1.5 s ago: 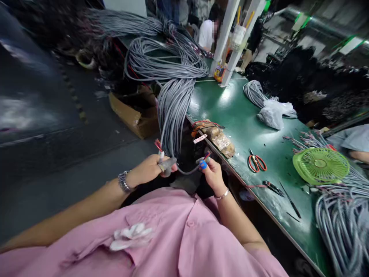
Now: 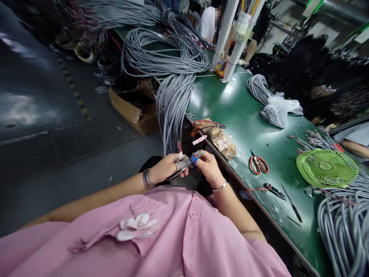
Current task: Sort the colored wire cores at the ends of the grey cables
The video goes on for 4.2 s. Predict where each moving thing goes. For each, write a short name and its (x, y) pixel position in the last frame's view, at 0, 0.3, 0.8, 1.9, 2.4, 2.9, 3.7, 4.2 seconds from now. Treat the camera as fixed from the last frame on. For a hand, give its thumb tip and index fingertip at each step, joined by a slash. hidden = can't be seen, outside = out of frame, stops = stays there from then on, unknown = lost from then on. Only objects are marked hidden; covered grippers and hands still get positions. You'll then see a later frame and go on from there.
grey cable with colored wire cores: (184, 163) (184, 162) (180, 158) (181, 160) (180, 156) (182, 150) stops
left hand: (191, 165)/(188, 170) (192, 166)/(189, 168) (186, 157)/(185, 160) (188, 159)/(186, 164) (186, 155)/(183, 159) (189, 150)/(185, 153) (192, 150)/(187, 154) (189, 148)/(187, 152)
right hand: (191, 159)/(193, 159) (190, 157)/(192, 158) (192, 157)/(193, 159) (192, 157)/(193, 159) (205, 149)/(198, 152) (206, 139)/(202, 143) (210, 135)/(199, 138) (207, 135)/(200, 138)

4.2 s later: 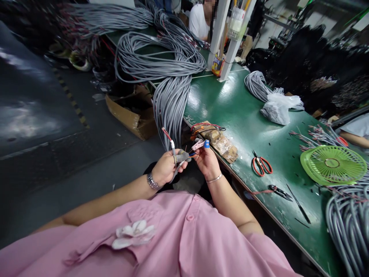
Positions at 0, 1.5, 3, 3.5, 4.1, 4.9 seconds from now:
grey cable with colored wire cores: (182, 158) (182, 157) (181, 166) (179, 163) (182, 159) (182, 158)
left hand: (188, 156)/(186, 160) (189, 156)/(187, 159) (188, 167)/(186, 168) (184, 161)/(182, 163) (189, 156)/(187, 160) (189, 157)/(187, 160)
right hand: (206, 140)/(200, 144) (206, 138)/(198, 142) (190, 161)/(191, 161) (188, 158)/(189, 158) (208, 142)/(197, 146) (204, 143)/(197, 145)

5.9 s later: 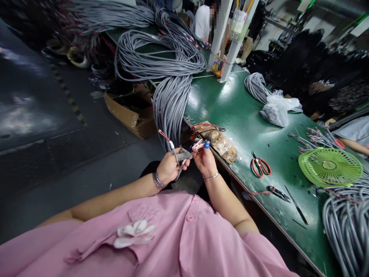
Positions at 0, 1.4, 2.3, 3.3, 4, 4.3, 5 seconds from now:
grey cable with colored wire cores: (182, 156) (181, 157) (181, 165) (182, 165) (181, 160) stops
left hand: (189, 154)/(187, 157) (187, 156)/(186, 158) (189, 166)/(186, 169) (189, 165)/(187, 167) (189, 158)/(188, 162) stops
right hand: (207, 141)/(197, 143) (206, 141)/(199, 144) (191, 161)/(189, 159) (191, 158)/(191, 158) (207, 144)/(198, 149) (207, 142)/(195, 144) (204, 143)/(198, 145)

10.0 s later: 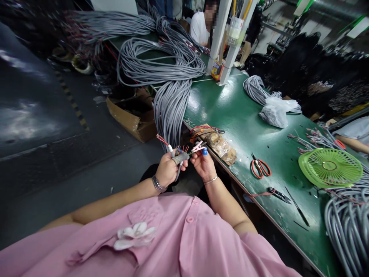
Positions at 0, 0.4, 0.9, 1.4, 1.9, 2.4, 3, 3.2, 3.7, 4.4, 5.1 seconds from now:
grey cable with colored wire cores: (180, 157) (180, 157) (182, 158) (181, 162) (182, 166) (180, 163) (182, 160) (183, 160) (180, 159) (182, 158) (186, 170)
left hand: (187, 156)/(185, 158) (187, 156)/(185, 158) (189, 157)/(188, 159) (187, 162)/(185, 165) (188, 166)/(187, 168) (186, 161)/(184, 163) (189, 158)/(187, 160) (190, 159)/(188, 161) (187, 157)/(186, 157) (189, 157)/(186, 158) (192, 171)/(195, 168)
right hand: (204, 149)/(199, 150) (207, 146)/(202, 148) (207, 143)/(199, 144) (194, 161)/(191, 160) (191, 162)/(191, 162) (194, 159)/(193, 161) (207, 144)/(196, 147) (207, 142)/(199, 147) (204, 147)/(198, 146) (206, 142)/(198, 146) (206, 163)/(201, 161)

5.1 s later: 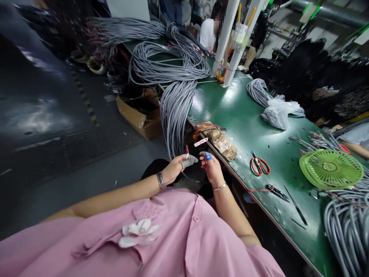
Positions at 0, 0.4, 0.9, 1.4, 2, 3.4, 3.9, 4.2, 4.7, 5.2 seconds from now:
grey cable with colored wire cores: (188, 160) (189, 171) (183, 172) (182, 162) (185, 157) stops
left hand: (193, 161)/(196, 160) (191, 178)/(193, 179) (188, 178)/(186, 180) (186, 163)/(184, 167) (189, 162)/(188, 165) (190, 156)/(188, 161) (189, 154)/(186, 158) (188, 156)/(186, 160) stops
right hand: (207, 155)/(202, 154) (194, 169)/(194, 164) (187, 170)/(186, 169) (190, 163)/(191, 164) (189, 154)/(189, 153) (192, 152)/(192, 153) (192, 154)/(192, 155) (192, 154)/(193, 154) (199, 152)/(196, 154) (194, 154)/(194, 155)

